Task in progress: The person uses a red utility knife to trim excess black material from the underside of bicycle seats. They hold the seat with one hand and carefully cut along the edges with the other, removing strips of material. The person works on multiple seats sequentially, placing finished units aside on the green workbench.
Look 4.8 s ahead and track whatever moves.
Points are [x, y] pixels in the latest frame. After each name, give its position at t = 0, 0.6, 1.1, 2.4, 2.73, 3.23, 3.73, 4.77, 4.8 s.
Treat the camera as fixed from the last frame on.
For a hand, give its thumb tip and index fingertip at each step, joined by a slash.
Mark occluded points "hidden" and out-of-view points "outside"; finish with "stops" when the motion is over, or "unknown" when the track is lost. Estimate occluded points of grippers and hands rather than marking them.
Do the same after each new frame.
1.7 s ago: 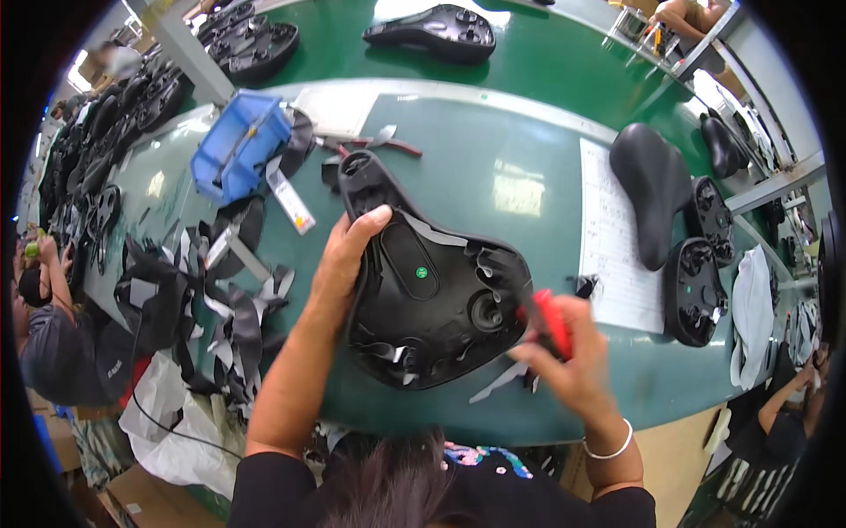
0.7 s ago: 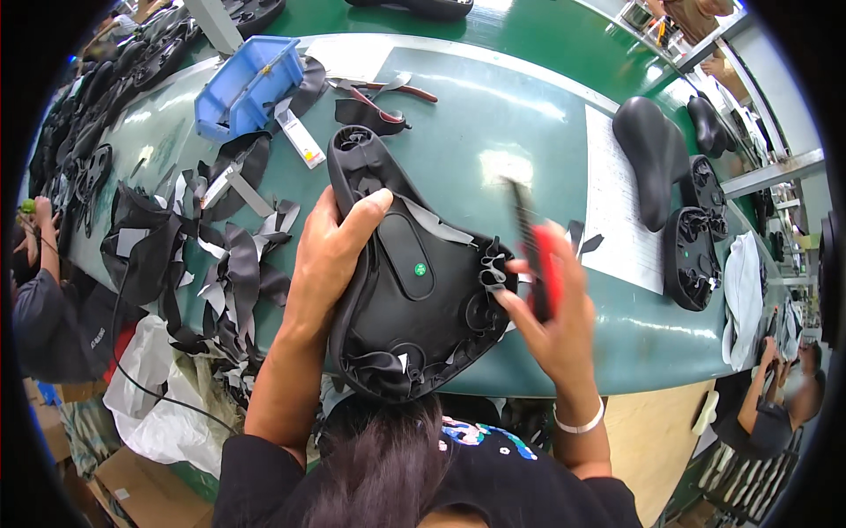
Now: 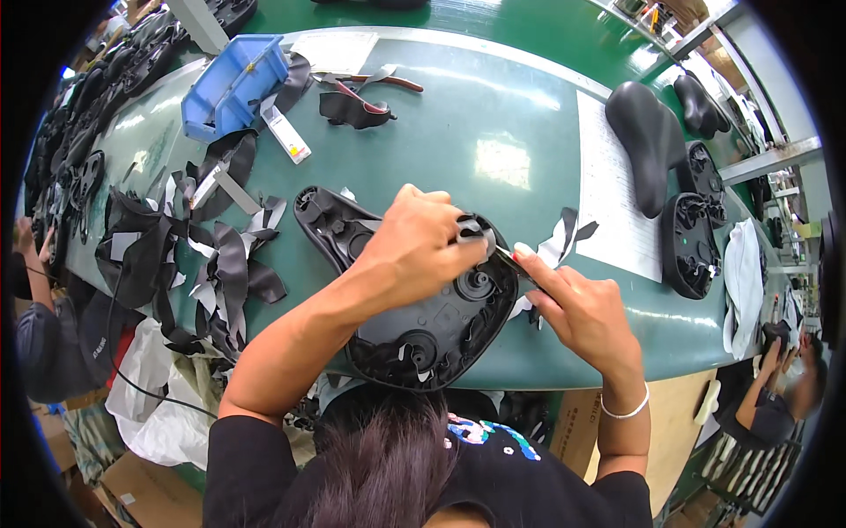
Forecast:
red utility knife: [526, 268] [522, 260] [529, 233] [515, 367] [549, 257] [703, 157] [642, 80] [622, 265] [617, 253]
black bicycle seat: [420, 297] [430, 269] [450, 307] [454, 299] [451, 282] [459, 52] [499, 46] stops
black bicycle seat: [699, 106] [699, 106] [699, 106] [699, 106] [699, 106] [699, 106] [675, 56] [554, 244] [554, 243]
black and grey trim strip: [473, 235] [463, 169] [328, 285] [498, 166] stops
left hand: [479, 240]/[456, 249] [457, 154]/[437, 159] [307, 233]/[347, 325] [473, 380]/[421, 302] [436, 345]/[425, 289] [420, 84]/[450, 89] [514, 173]/[511, 164] [450, 219]/[420, 188] [442, 227]/[413, 198]
right hand: [537, 305]/[522, 254] [528, 299]/[526, 250] [558, 250]/[521, 225] [506, 395]/[535, 347] [535, 288]/[578, 236] [681, 153]/[689, 148] [611, 69]/[617, 69] [603, 268]/[604, 248] [604, 274]/[606, 255]

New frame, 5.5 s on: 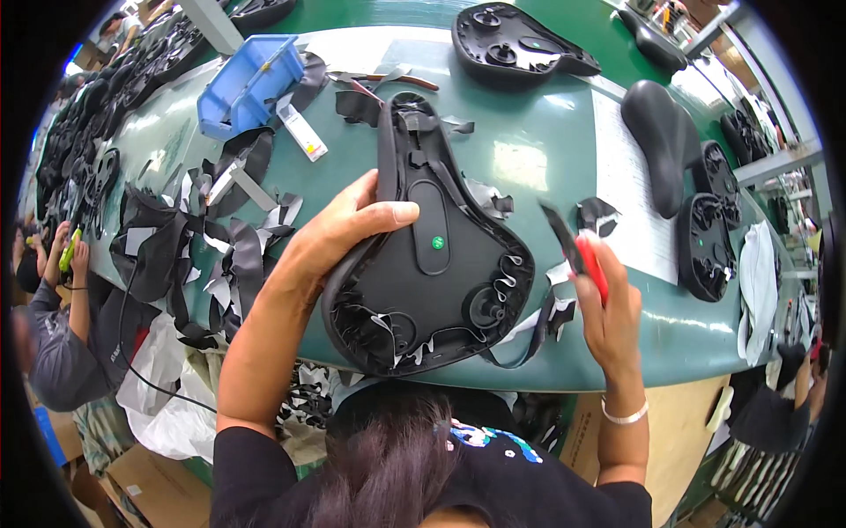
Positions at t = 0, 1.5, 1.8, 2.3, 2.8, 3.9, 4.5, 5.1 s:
red utility knife: [582, 257] [536, 276] [546, 315] [506, 266] [542, 238] [546, 309] [549, 370] [558, 290]
black bicycle seat: [430, 257] [421, 295] [430, 308] [436, 323] [426, 294] [452, 335] [452, 335] [443, 317]
black and grey trim strip: hidden hidden hidden hidden [497, 256] [336, 254] [387, 237] [327, 140]
left hand: [415, 209]/[417, 187] [448, 227]/[422, 220] [445, 229]/[421, 229] [432, 248]/[408, 253] [481, 257]/[479, 247] [198, 192]/[220, 238] [222, 168]/[267, 203] [439, 235]/[421, 240]
right hand: [564, 277]/[580, 234] [550, 317]/[536, 261] [545, 350]/[534, 301] [509, 299]/[532, 232] [521, 273]/[555, 207] [571, 339]/[551, 285] [535, 404]/[561, 354] [544, 309]/[567, 280]

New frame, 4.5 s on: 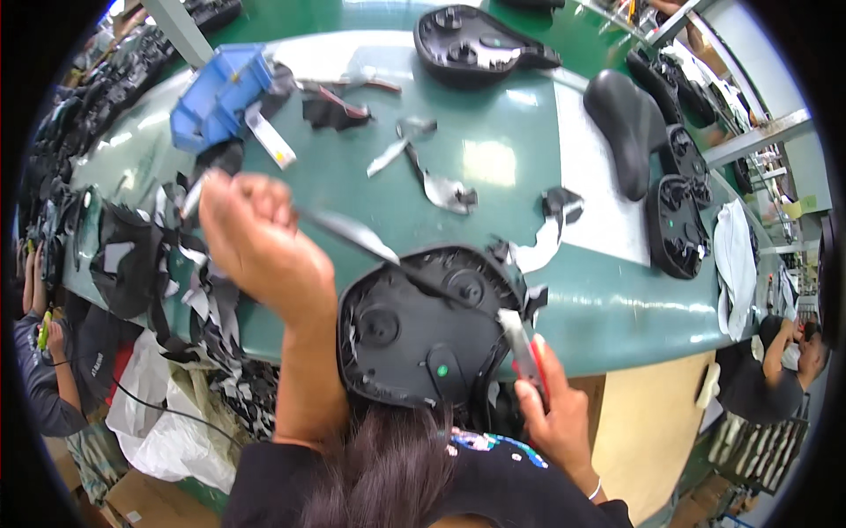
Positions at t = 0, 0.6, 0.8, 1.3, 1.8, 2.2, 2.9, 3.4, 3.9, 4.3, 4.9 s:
red utility knife: [526, 356] [527, 278] [650, 119] outside [550, 21] [543, 248] [502, 313] [543, 188] [534, 262] [488, 289] [517, 200]
black bicycle seat: [430, 330] [417, 313] [489, 136] outside [321, 12] stops
black bicycle seat: [540, 7] [540, 7] [540, 7] outside outside [439, 162] [394, 240] [376, 284] [381, 285] [366, 271] [426, 260]
black and grey trim strip: [357, 238] [293, 148] stops
black and grey trim strip: hidden hidden hidden hidden hidden hidden hidden [493, 250] [431, 249] [362, 203] [379, 159]
left hand: [198, 176]/[240, 208] [407, 233]/[390, 240] [431, 98]/[432, 124] outside/[305, 6] [423, 39]/[435, 66] [414, 105]/[425, 120] [375, 162]/[375, 164] [309, 239]/[293, 220] [448, 234]/[418, 242] [343, 151]/[354, 158] [354, 137]/[393, 167]
right hand: [515, 391]/[536, 340] [514, 296]/[535, 267] [616, 118]/[626, 111] outside [528, 30]/[529, 21] [522, 277]/[521, 230] [497, 339]/[514, 286] [517, 206]/[540, 158] [518, 284]/[526, 224] [494, 321]/[500, 268] [533, 224]/[503, 188]

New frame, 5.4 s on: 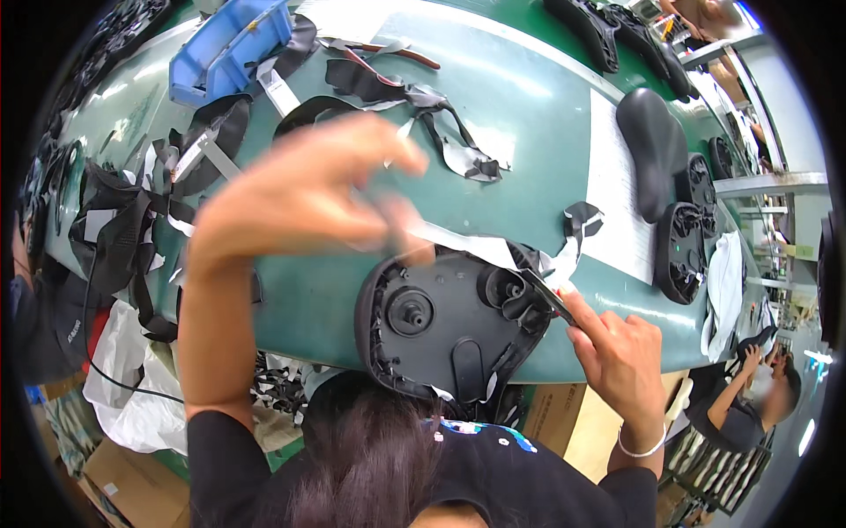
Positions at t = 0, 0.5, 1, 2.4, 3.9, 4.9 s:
red utility knife: [553, 298] [550, 367] [688, 182] [696, 233] [614, 197] [543, 263]
black bicycle seat: [449, 327] [449, 327] [440, 62] outside stops
black bicycle seat: [582, 29] [582, 29] [582, 29] [477, 167] [414, 266] [436, 266]
black bicycle seat: [650, 50] [650, 50] [650, 50] [696, 166] [661, 219] [661, 219]
black and grey trim strip: [456, 243] [401, 135] [348, 144] hidden hidden hidden
black and grey trim strip: hidden hidden hidden hidden [539, 226] [505, 191]
left hand: [338, 203]/[346, 194] [348, 22]/[356, 79] [390, 97]/[385, 102] [366, 62]/[380, 64] [359, 226]/[315, 188] [501, 190]/[498, 161]
right hand: [577, 334]/[566, 293] [541, 393]/[563, 345] [648, 175]/[667, 165] [673, 219]/[680, 214] [573, 227]/[603, 181] [544, 288]/[553, 236]

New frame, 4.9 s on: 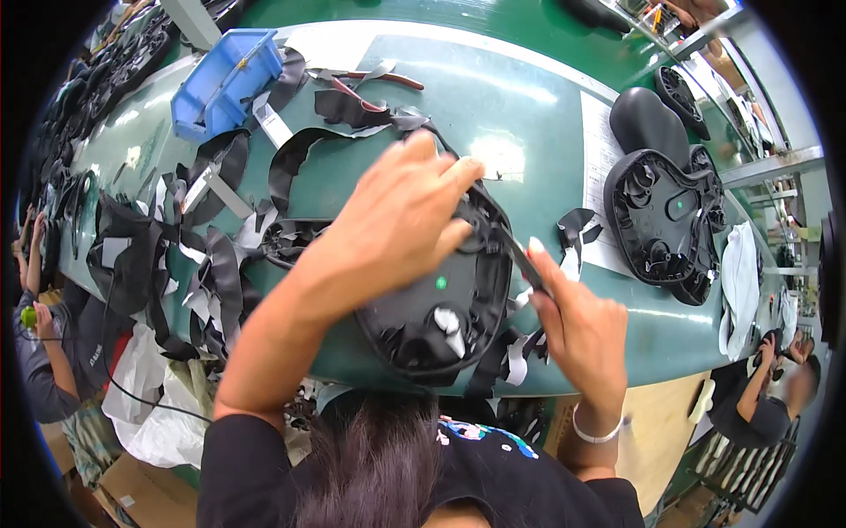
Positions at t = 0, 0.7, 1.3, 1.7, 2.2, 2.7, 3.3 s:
red utility knife: [531, 272] [518, 247] [535, 303] [529, 372] [675, 138] outside [628, 59]
black bicycle seat: [426, 284] [439, 323] [439, 323] [439, 323] outside [313, 2] [313, 2]
black bicycle seat: [598, 12] [598, 12] [598, 12] [598, 12] [598, 12] [598, 12] outside
black and grey trim strip: [478, 205] [261, 266] [477, 173] [254, 92] hidden hidden hidden
left hand: [474, 203]/[469, 174] [225, 221]/[301, 270] [500, 120]/[505, 167] [330, 110]/[322, 103] [439, 132]/[429, 142] [475, 182]/[462, 188] [472, 159]/[458, 174]
right hand: [536, 298]/[538, 244] [556, 272]/[519, 236] [553, 342]/[544, 291] [519, 405]/[546, 357] [652, 138]/[676, 113] outside [617, 42]/[603, 35]

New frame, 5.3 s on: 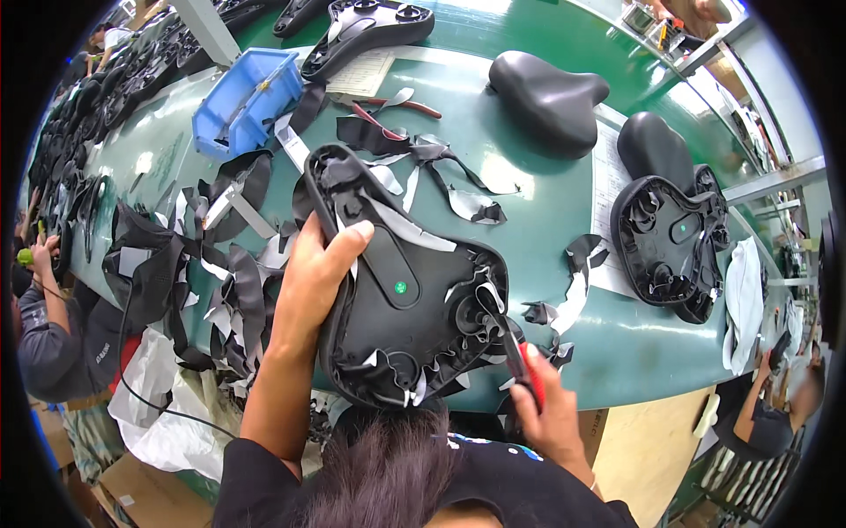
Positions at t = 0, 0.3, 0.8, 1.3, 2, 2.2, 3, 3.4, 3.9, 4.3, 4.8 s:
red utility knife: [522, 366] [566, 231] [534, 303] [530, 296] [545, 275] [556, 336] [593, 359] [618, 305] [578, 242] [599, 147] [473, 379]
black bicycle seat: [407, 293] [400, 315] [412, 311] [431, 297] [457, 347] [457, 347] [437, 344] [389, 21] outside stops
black bicycle seat: [549, 103] [549, 103] [549, 103] [549, 103] [549, 103] [549, 103] [549, 103] [549, 103] [549, 103] [550, 102] [459, 261]
black and grey trim strip: hidden [517, 292] [484, 252] [487, 228] [304, 294] [305, 238] [437, 228] [363, 126] hidden hidden hidden
bunch of black and grey scraps: hidden hidden hidden hidden hidden hidden hidden [439, 271] [422, 302] [276, 387] hidden
left hand: [365, 225]/[362, 221] [348, 267]/[324, 240] [476, 272]/[457, 270] [475, 233]/[467, 217] [168, 283]/[235, 331] [211, 204]/[220, 216] [441, 233]/[419, 200] [383, 125]/[372, 122] [417, 363]/[436, 339] [287, 432]/[280, 407] [432, 194]/[438, 197]
right hand: [516, 380]/[538, 336] [528, 271]/[557, 223] [540, 324]/[546, 279] [533, 320]/[535, 277] [574, 300]/[548, 275] [577, 369]/[569, 334] [560, 382]/[583, 347] [597, 315]/[618, 291] [547, 260]/[558, 222] [590, 133]/[602, 121] [481, 388]/[479, 349]

